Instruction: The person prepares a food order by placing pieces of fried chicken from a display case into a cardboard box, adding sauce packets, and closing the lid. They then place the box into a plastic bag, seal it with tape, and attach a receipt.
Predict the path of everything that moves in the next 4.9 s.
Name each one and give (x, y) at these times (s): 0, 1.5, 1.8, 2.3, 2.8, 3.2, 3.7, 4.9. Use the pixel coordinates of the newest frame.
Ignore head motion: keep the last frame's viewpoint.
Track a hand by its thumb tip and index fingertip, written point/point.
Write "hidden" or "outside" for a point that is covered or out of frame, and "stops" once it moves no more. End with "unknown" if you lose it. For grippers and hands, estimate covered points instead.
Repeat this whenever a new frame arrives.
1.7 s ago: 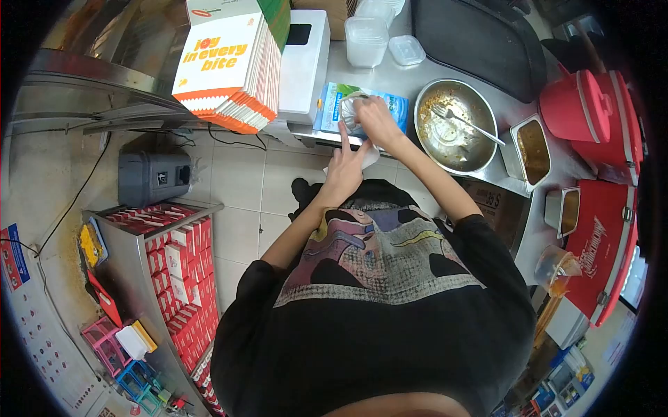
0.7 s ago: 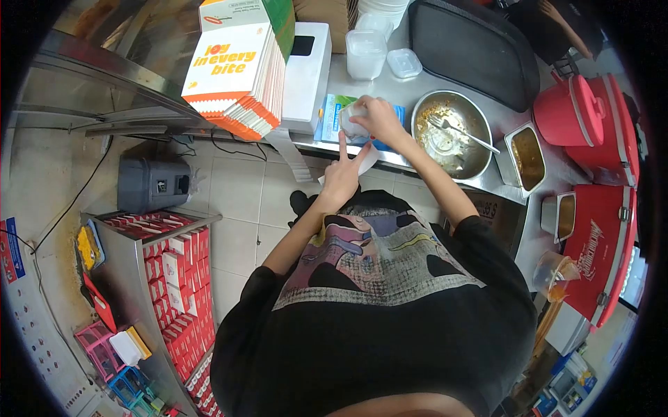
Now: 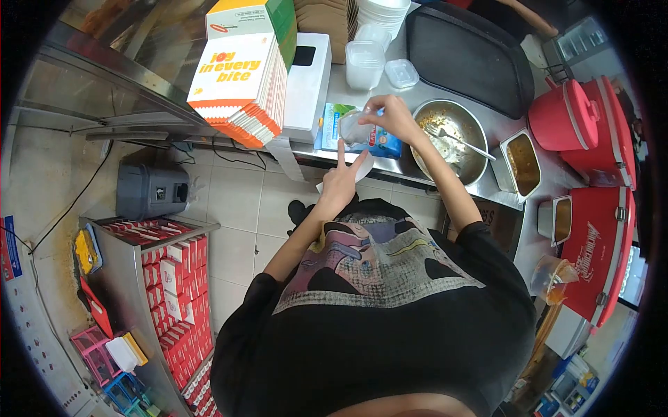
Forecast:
white paper receipt: (362, 168) (361, 124) (353, 129) (311, 149) (251, 190) (174, 290) (157, 321) (177, 328)
clear plastic glove: (357, 126) (373, 124) (381, 122) (371, 123) (286, 220) (196, 273) (174, 315) (157, 287)
left hand: (345, 180)/(366, 151) (371, 140)/(359, 131) (373, 150)/(361, 124) (348, 157)/(339, 128) (276, 202)/(271, 200) (188, 285)/(185, 280) (168, 321)/(169, 316) (164, 301)/(165, 310)
right hand: (367, 122)/(372, 112) (389, 123)/(387, 118) (396, 107)/(390, 103) (385, 119)/(384, 120) (304, 211)/(299, 203) (194, 275)/(194, 264) (170, 311)/(170, 304) (163, 295)/(156, 278)

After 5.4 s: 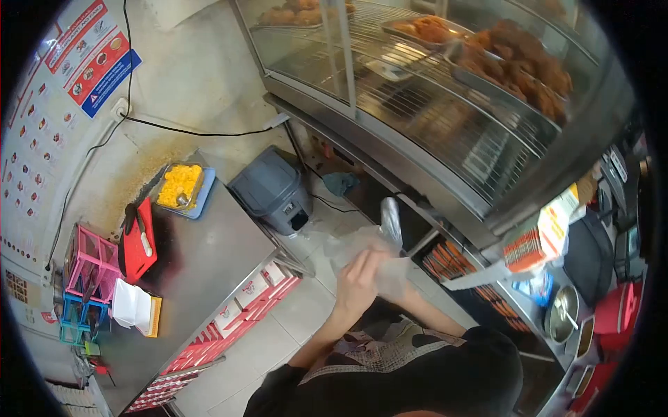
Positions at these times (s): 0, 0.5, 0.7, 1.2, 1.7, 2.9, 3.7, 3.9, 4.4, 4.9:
white paper receipt: (390, 224) (334, 207) (321, 198) (204, 132) (196, 138) (102, 290) (215, 297) (216, 272) (187, 302) (137, 194)
clear plastic glove: (365, 259) (330, 164) (316, 129) (333, 5) (409, 31) (245, 76) (190, 267) (209, 252) (194, 157) (268, 24)
cardboard takeout box: (136, 309) (136, 309) (136, 309) (136, 309) (136, 309) (124, 291) (200, 259) (194, 231) (184, 239) (184, 239)
fried chicken piece: hidden hidden hidden hidden hidden (231, 65) (177, 275) (195, 252) stops
left hand: (375, 268)/(377, 261) (335, 211)/(328, 196) (319, 194)/(323, 175) (207, 128)/(221, 119) (200, 138)/(209, 126) (112, 284)/(115, 284) (226, 293)/(218, 292) (216, 269)/(209, 282) (193, 303)/(193, 300) (136, 189)/(145, 191)
right hand: (362, 274)/(359, 256) (352, 146)/(317, 147) (323, 104)/(310, 96) outside (399, 11)/outside (221, 73)/(237, 57) (172, 280)/(176, 272) (191, 263)/(195, 256) (181, 170)/(181, 166) (256, 27)/(256, 21)

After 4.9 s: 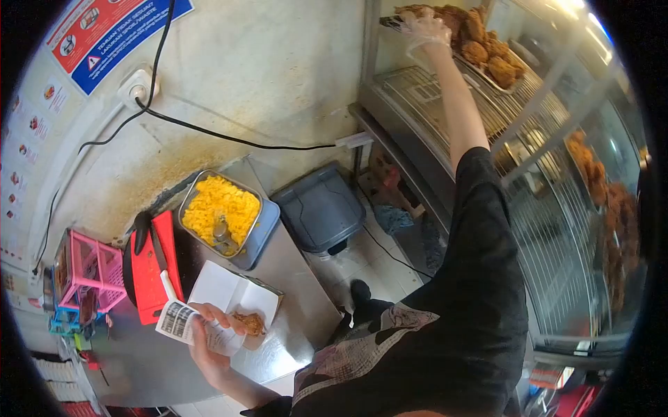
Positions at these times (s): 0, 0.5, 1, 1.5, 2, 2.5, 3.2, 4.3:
white paper receipt: (196, 328) (205, 347) (198, 343) (191, 383) (196, 380) (191, 358) (212, 320) (227, 320)
clear plastic glove: (426, 33) (454, 28) (468, 50) (262, 309) (265, 290) (295, 287) (497, 65) (427, 9)
fried chicken piece: hidden hidden (447, 27) (235, 310) (253, 307) stops
left hand: (192, 320)/(210, 319) (195, 338)/(206, 336) (194, 334)/(204, 325) (173, 381)/(186, 369) (171, 381)/(186, 365) (165, 354)/(183, 339) (205, 310)/(209, 298) (222, 309)/(222, 297)
right hand: (408, 28)/(407, 18) (438, 13)/(448, 8) (450, 27)/(459, 11) (239, 320)/(232, 301) (241, 302)/(246, 289) (269, 295)/(267, 287) (494, 56)/(505, 43) (431, 29)/(424, 15)

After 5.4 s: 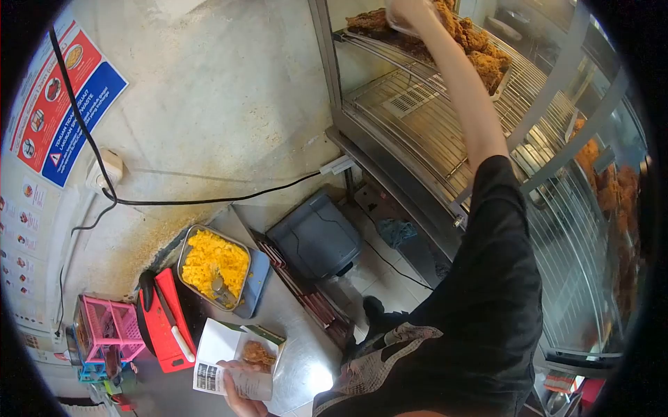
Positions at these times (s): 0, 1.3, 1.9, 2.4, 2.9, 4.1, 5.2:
white paper receipt: (232, 382) (217, 416) outside (248, 394) (247, 383) hidden (255, 389)
clear plastic glove: (409, 13) (439, 39) (311, 265) (281, 353) (272, 333) (453, 30) (258, 370)
fried chicken piece: hidden (406, 24) (274, 238) (257, 357) (256, 343) hidden (242, 361)
left hand: (225, 373)/(224, 362) (210, 412)/(211, 402) outside/(200, 413) (249, 387)/(248, 382) (254, 384)/(252, 376) (240, 412)/(237, 403) (257, 384)/(258, 379)
right hand: (410, 31)/(409, 28) outside (266, 243)/(257, 229) (259, 354)/(251, 340) (259, 343)/(258, 335) (603, 157)/(601, 152) (259, 381)/(235, 378)

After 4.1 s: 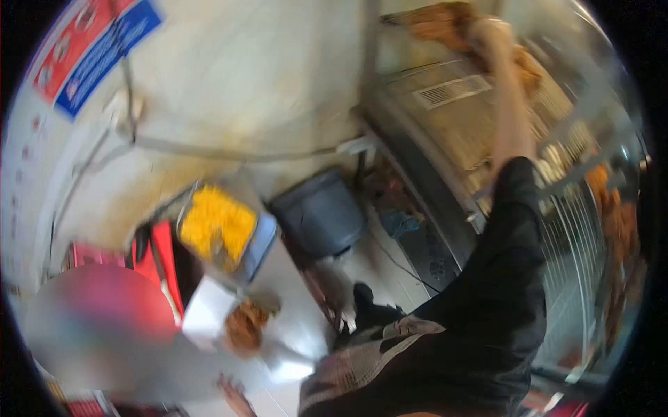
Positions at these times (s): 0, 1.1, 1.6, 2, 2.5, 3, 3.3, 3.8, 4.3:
white paper receipt: hidden (240, 359) (237, 354) (239, 355) (239, 354) (238, 360) (233, 375) (201, 402) hidden
clear plastic glove: (491, 40) (261, 324) (240, 315) (242, 313) (264, 329) (237, 321) (232, 337) (214, 318) (195, 305)
cardboard takeout box: (228, 317) (236, 312) (236, 301) (238, 304) (242, 302) (231, 304) (221, 325) (187, 362) (174, 371)
fried chicken piece: (242, 336) (242, 336) (242, 336) (242, 336) (231, 352) (191, 390) stops
fried chicken piece: hidden (233, 349) (218, 337) (227, 331) (226, 326) (221, 333) (218, 349) (177, 385) (177, 385)
left hand: (221, 383)/(218, 372) (242, 355)/(244, 350) (237, 350)/(237, 344) (236, 351)/(236, 344) (239, 352)/(239, 342) (233, 354)/(233, 346) (229, 374)/(229, 365) (200, 398)/(203, 396) (188, 350)/(190, 333)
right hand: (610, 189)/(609, 184) (247, 352)/(223, 345) (220, 337)/(205, 327) (227, 335)/(220, 326) (246, 349)/(239, 344) (220, 341)/(212, 333) (214, 356)/(207, 351) (185, 338)/(184, 330) (179, 325)/(178, 311)

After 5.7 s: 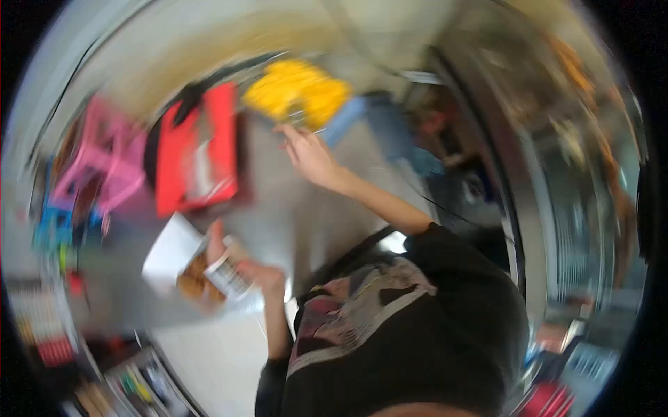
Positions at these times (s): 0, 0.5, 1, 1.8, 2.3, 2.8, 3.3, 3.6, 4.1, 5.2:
white paper receipt: (232, 273) (376, 194) (306, 290) (258, 358) (178, 299) (130, 275) (118, 277) stops
cardboard takeout box: (186, 264) (186, 264) (186, 264) (244, 194) (184, 205) (118, 227) (97, 243) stops
sliding glass door: hidden (581, 168) (547, 111) hidden hidden hidden hidden hidden hidden hidden
clear packet of orange sauce: hidden hidden hidden hidden hidden hidden (33, 184) (46, 164) (30, 194) (84, 261)
clear packet of orange sauce: hidden hidden hidden hidden hidden hidden (35, 182) (46, 165) (30, 199) (65, 240)
left hand: (240, 259)/(208, 231) (342, 158)/(359, 132) (268, 280)/(282, 239) (240, 353)/(242, 333) (172, 298)/(163, 291) (133, 279)/(115, 263) (36, 198)/(34, 193) (44, 164)/(44, 160) (26, 189)/(24, 188) (84, 263)/(84, 262)
right hand: (287, 148)/(281, 130) (572, 165)/(599, 147) (535, 68)/(548, 54) (297, 190)/(291, 193) (227, 217)/(231, 221) (136, 235)/(143, 239) (119, 241)/(125, 237) (110, 242)/(117, 240) (84, 211)/(88, 208) (59, 223)/(60, 219)

